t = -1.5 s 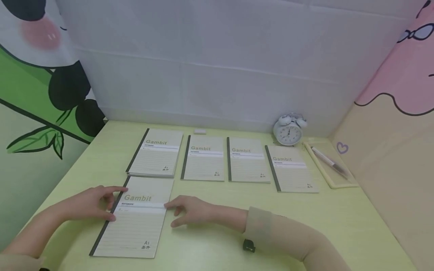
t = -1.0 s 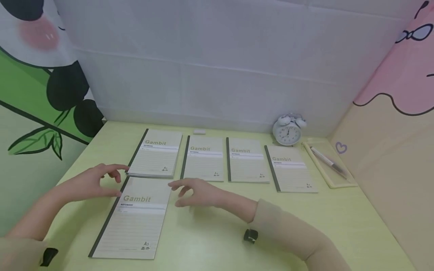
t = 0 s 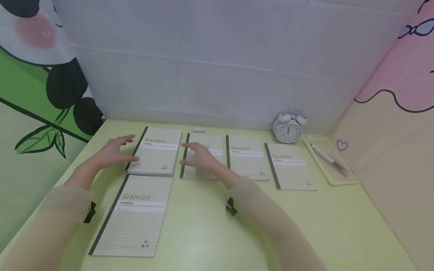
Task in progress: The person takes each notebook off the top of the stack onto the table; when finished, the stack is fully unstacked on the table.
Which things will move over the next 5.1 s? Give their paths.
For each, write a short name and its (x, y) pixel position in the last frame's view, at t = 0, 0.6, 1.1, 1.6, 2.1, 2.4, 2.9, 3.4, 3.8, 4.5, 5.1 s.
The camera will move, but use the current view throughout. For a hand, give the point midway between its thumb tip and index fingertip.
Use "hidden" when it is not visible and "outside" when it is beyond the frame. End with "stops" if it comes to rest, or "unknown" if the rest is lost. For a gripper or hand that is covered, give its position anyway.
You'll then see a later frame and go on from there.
beige Gambit notebook with black spine: (155, 150) (155, 150) (156, 150) (156, 149) (157, 148) (160, 144) (169, 138) (178, 136) (186, 137) (197, 157) (203, 190)
left hand: (133, 147) (136, 147) (136, 150) (140, 149) (138, 146) (139, 140) (148, 133) (156, 128) (162, 129) (172, 149) (176, 184)
right hand: (176, 152) (172, 152) (168, 155) (169, 155) (170, 152) (173, 149) (182, 142) (193, 139) (202, 139) (215, 159) (217, 186)

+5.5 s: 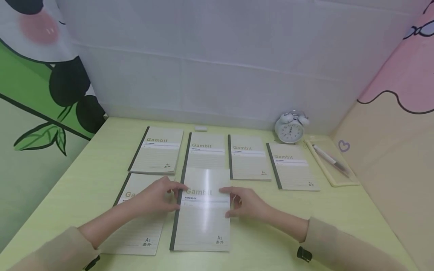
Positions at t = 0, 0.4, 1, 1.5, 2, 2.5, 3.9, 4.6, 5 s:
beige Gambit notebook with black spine: (203, 208) (199, 217) stops
left hand: (179, 199) (177, 208) (179, 207) (175, 190) (160, 159) (147, 146) (139, 149) stops
right hand: (217, 203) (214, 211) (213, 212) (212, 195) (204, 172) (189, 158) (167, 155) stops

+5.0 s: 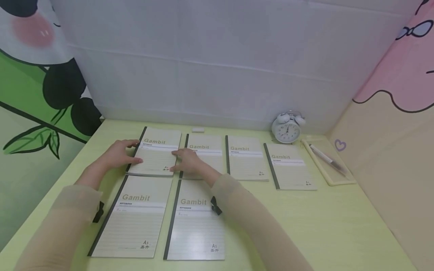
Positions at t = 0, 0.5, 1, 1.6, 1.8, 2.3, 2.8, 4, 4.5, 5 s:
beige Gambit notebook with black spine: (155, 151) (159, 149) (165, 142) (175, 136) (182, 133) (199, 134) (219, 141) (254, 197) (256, 213) (256, 218)
left hand: (137, 150) (139, 144) (143, 135) (154, 130) (158, 127) (173, 128) (192, 137) (227, 191) (229, 206) (229, 211)
right hand: (166, 160) (169, 158) (176, 151) (189, 143) (195, 139) (213, 136) (233, 143) (265, 193) (266, 208) (265, 214)

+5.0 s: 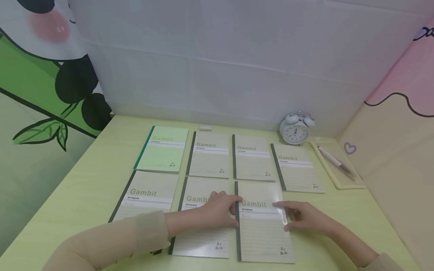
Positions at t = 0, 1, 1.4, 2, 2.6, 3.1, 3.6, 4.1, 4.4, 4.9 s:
left hand: (235, 211) (231, 197) (214, 174) (176, 140) (155, 136) (149, 142) unknown
right hand: (272, 215) (268, 195) (261, 176) (236, 146) (213, 134) (192, 137) (179, 145) (175, 152) stops

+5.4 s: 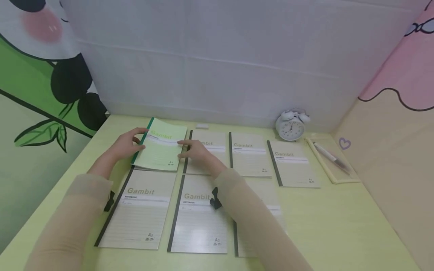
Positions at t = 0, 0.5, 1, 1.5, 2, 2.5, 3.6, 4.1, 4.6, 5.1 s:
green Gambit notebook: (161, 145) (168, 136) (180, 130) (192, 121) (208, 116) (229, 126) (281, 168) (293, 192) (302, 207) (307, 221)
left hand: (142, 137) (145, 127) (156, 124) (167, 115) (181, 110) (200, 118) (250, 157) (261, 181) (263, 189) (265, 200)
right hand: (172, 148) (180, 140) (194, 130) (207, 121) (225, 117) (246, 123) (292, 154) (304, 173) (310, 185) (313, 198)

